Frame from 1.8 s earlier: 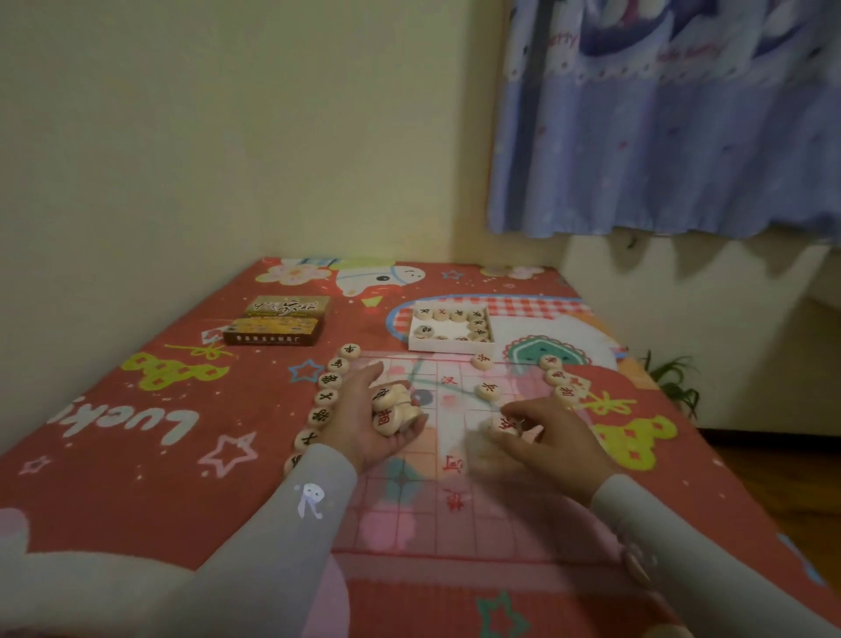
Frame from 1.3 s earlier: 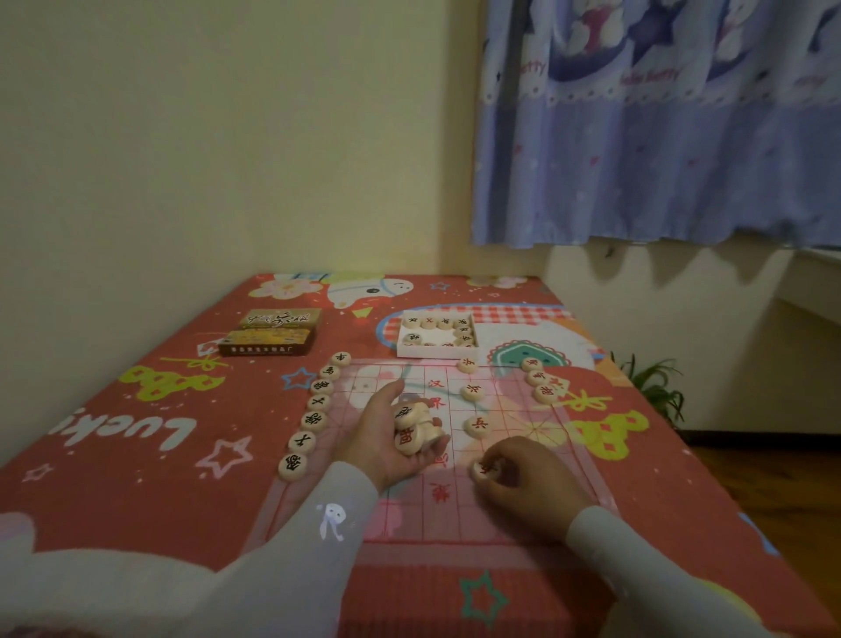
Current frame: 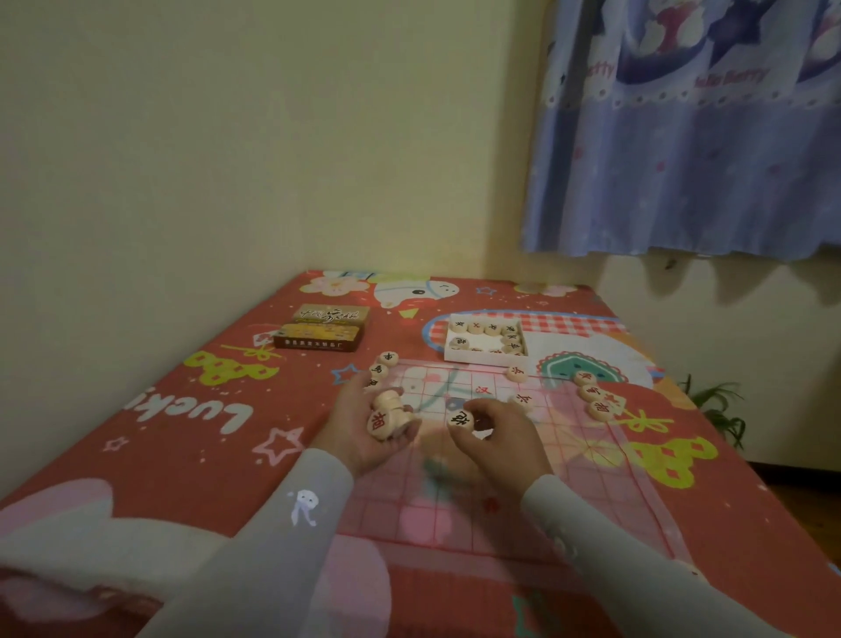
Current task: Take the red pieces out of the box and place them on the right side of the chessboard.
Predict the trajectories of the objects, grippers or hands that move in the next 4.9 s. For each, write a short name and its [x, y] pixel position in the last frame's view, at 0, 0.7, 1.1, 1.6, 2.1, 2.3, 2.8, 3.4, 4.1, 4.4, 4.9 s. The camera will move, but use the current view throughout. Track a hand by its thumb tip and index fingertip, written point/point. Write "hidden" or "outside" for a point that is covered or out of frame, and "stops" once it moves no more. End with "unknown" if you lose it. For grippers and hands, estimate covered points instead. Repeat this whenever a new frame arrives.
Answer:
handful of wooden chess pieces: [388, 414] [365, 383] [380, 405] [399, 421] [401, 424] [435, 424] [482, 420] [518, 428] [546, 425] [540, 418] [535, 424]
black cannon chess piece: [461, 421] [402, 427] [395, 499] stops
red elephant chess piece: [380, 424] [357, 393] [372, 413] [392, 433] [429, 424] [501, 413] [650, 470] [637, 494] hidden hidden hidden
red general chess piece: hidden hidden hidden hidden hidden hidden hidden hidden [554, 447] [558, 446] [593, 438]
left hand: [381, 366]/[404, 388] [353, 344]/[379, 361] [370, 361]/[393, 380] [386, 377]/[412, 402] [392, 383]/[414, 403] [423, 386]/[444, 403] [476, 381]/[494, 398] [512, 388]/[535, 410] [558, 412]/[546, 416] [546, 403]/[557, 403] [534, 402]/[551, 405]
right hand: [453, 424]/[459, 406] [401, 432]/[407, 424] [390, 506]/[396, 489] [397, 445]/[398, 422] [422, 434]/[433, 427] [493, 418]/[502, 415] [636, 471]/[649, 473] [638, 493]/[646, 495] [550, 456]/[563, 445] [554, 458]/[571, 442] [583, 442]/[597, 441]

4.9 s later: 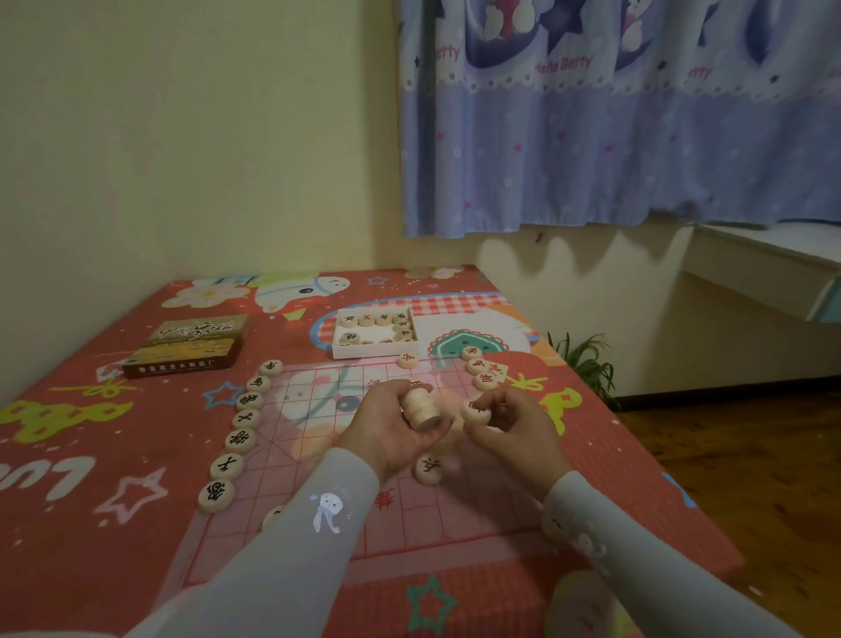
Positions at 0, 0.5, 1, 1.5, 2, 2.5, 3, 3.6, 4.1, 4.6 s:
handful of wooden chess pieces: [422, 409] [419, 408] [433, 420] [437, 422] [410, 417] [305, 404] [300, 393] hidden hidden hidden
red general chess piece: [476, 412] [518, 412] [497, 413] stops
black soldier chess piece: hidden hidden hidden [445, 398] [442, 388] [354, 375] [333, 365] stops
black horse chess piece: hidden hidden hidden hidden hidden hidden [300, 385] [287, 405] [272, 426] [193, 530]
left hand: [418, 387]/[435, 387] [427, 392]/[434, 389] [444, 401]/[446, 399] [455, 414]/[471, 397] [420, 414]/[440, 383] [322, 392]/[322, 378] [314, 393]/[312, 370] [327, 405]/[324, 363] [255, 401]/[259, 387] [195, 461]/[191, 450]
right hand: [465, 417]/[476, 415] [504, 419]/[515, 412] [501, 397]/[501, 403] [456, 411]/[448, 383] [437, 398]/[436, 377] [350, 376]/[352, 371] [328, 368]/[333, 365] [294, 378]/[319, 372] [268, 437]/[260, 426] [193, 535]/[192, 520]

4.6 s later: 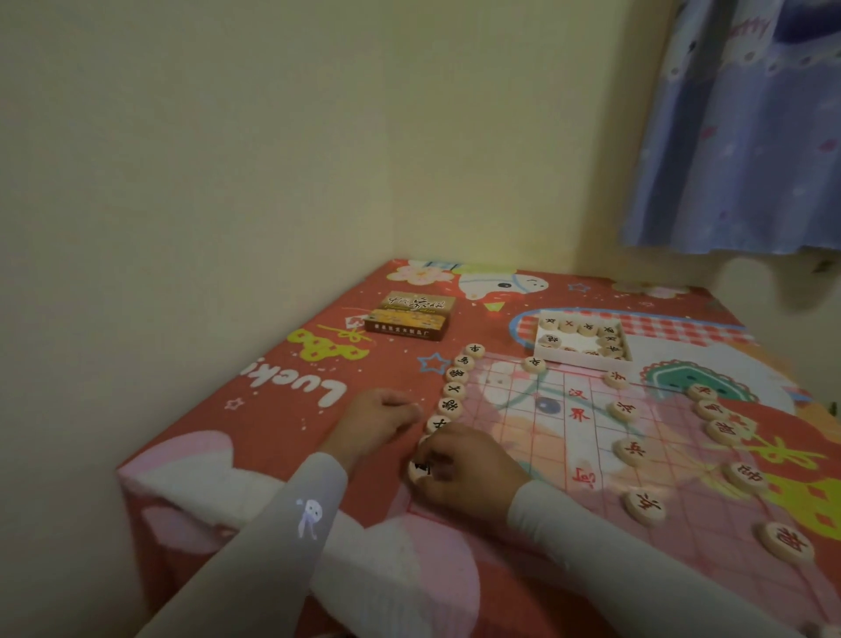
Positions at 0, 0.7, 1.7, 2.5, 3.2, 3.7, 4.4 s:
red cannon chess piece: hidden [435, 421] [665, 394] [648, 394] stops
left hand: [423, 413]/[421, 402] [433, 444]/[443, 396] [560, 360]/[551, 358] [556, 339]/[551, 338] [580, 352]/[569, 348] [548, 342]/[550, 340] [560, 337]/[564, 333]
right hand: [418, 473]/[416, 460] [428, 421]/[445, 422] [659, 389]/[653, 389] [593, 344]/[597, 339] [588, 344]/[583, 339] [604, 338]/[604, 338] [594, 319]/[600, 313]

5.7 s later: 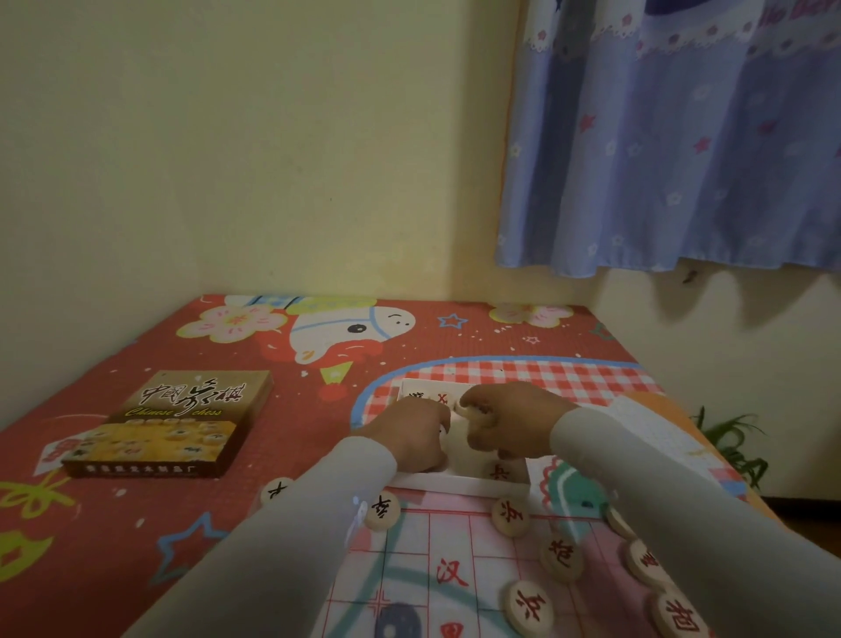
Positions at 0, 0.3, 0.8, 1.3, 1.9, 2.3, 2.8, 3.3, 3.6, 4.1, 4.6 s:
handful of wooden chess pieces: hidden hidden [441, 428] [426, 435] [418, 491] [412, 543] [399, 634] [365, 630] outside outside outside
red cannon chess piece: hidden hidden hidden [477, 408] [396, 575] [378, 626] [383, 607] [484, 521] [587, 609] outside outside
black soldier chess piece: hidden hidden hidden hidden hidden hidden hidden [347, 622] outside outside outside
left hand: [447, 453]/[451, 424] [447, 454]/[447, 426] [447, 451]/[450, 408] [436, 423]/[438, 410] [416, 530]/[431, 538] [399, 564]/[441, 529] [395, 554]/[433, 544] [394, 560]/[416, 588] [390, 586]/[417, 604] outside outside
right hand: [475, 434]/[460, 411] [485, 473]/[481, 448] [476, 441]/[461, 424] [456, 438]/[456, 411] [382, 618]/[398, 571] outside/[366, 637] outside/[365, 601] [466, 549]/[451, 472] [559, 634]/[548, 551] outside outside

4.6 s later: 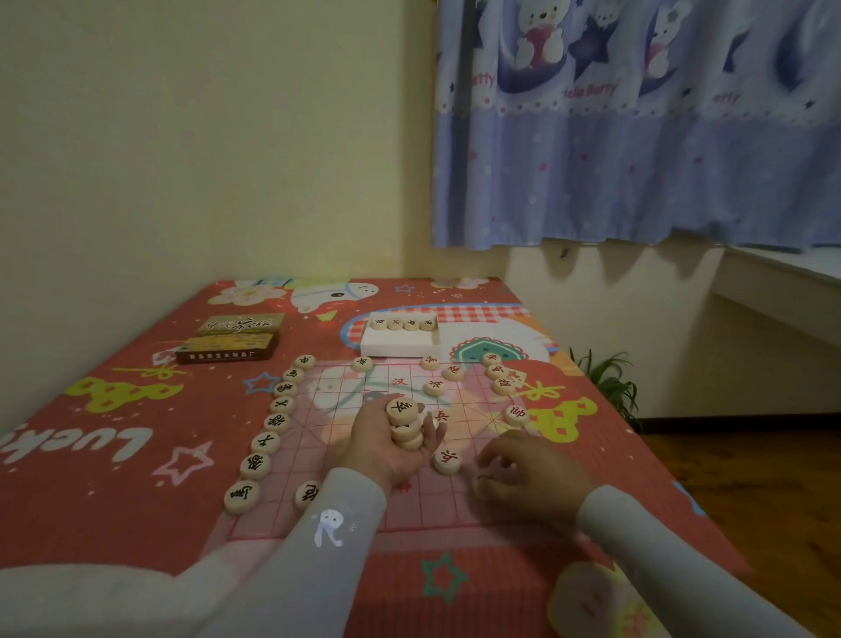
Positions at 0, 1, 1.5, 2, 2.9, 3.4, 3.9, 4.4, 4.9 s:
handful of wooden chess pieces: [406, 424] [335, 400] [307, 407] [334, 416] [308, 419] [329, 405] [361, 422] [397, 441] [420, 477]
black soldier chess piece: [402, 409] [390, 384] [358, 386] stops
black soldier chess piece: hidden [337, 399] [309, 409] [328, 405] [357, 419] hidden hidden hidden [359, 421]
red soldier chess piece: hidden hidden hidden hidden [312, 429] [332, 418] [401, 418] [452, 502] [454, 513]
left hand: [410, 397]/[425, 404] [339, 372]/[354, 380] [306, 382]/[322, 387] [315, 413]/[326, 392] [312, 397]/[323, 397] [338, 394]/[346, 390] [404, 397]/[418, 395] [401, 420]/[389, 431] [450, 442]/[448, 455]
right hand: [475, 476]/[477, 463] [384, 386]/[388, 382] [355, 382]/[358, 380] [302, 372]/[311, 366] [351, 418]/[357, 415] [335, 416]/[335, 403] [401, 435]/[403, 423] [448, 520]/[457, 506] [439, 469]/[448, 444]

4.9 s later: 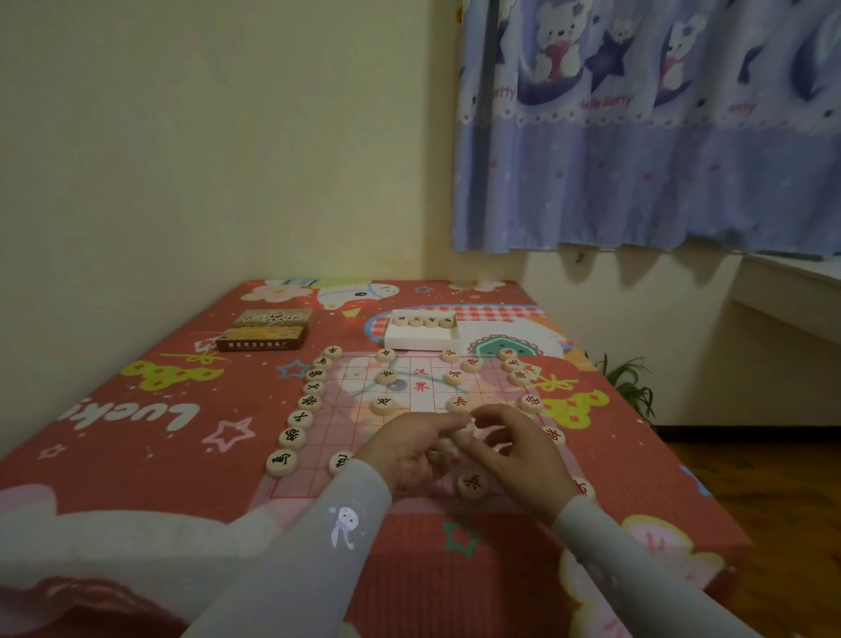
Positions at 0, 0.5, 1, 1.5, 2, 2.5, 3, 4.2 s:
handful of wooden chess pieces: [443, 447] [440, 433] [410, 412] [318, 386] [312, 371] [322, 362] [348, 371] hidden
black cannon chess piece: [465, 430] [467, 421] [470, 412] [383, 420] [372, 365] [363, 363] hidden [371, 355]
red-marked wooden chess piece: hidden [441, 425] [413, 406] [321, 378] [313, 366] [323, 357] [354, 363] [563, 425]
left hand: [470, 417]/[468, 428] [454, 416]/[471, 419] [415, 403]/[423, 393] [320, 375]/[329, 365] [312, 365]/[322, 357] [324, 355]/[332, 348] [356, 374]/[360, 357] [473, 387]/[469, 378]
right hand: [460, 439]/[469, 418] [457, 430]/[463, 399] [462, 418]/[466, 402] [378, 427]/[375, 416] [362, 367]/[365, 367] [358, 360]/[364, 361] [347, 370]/[342, 349] [551, 426]/[559, 411]

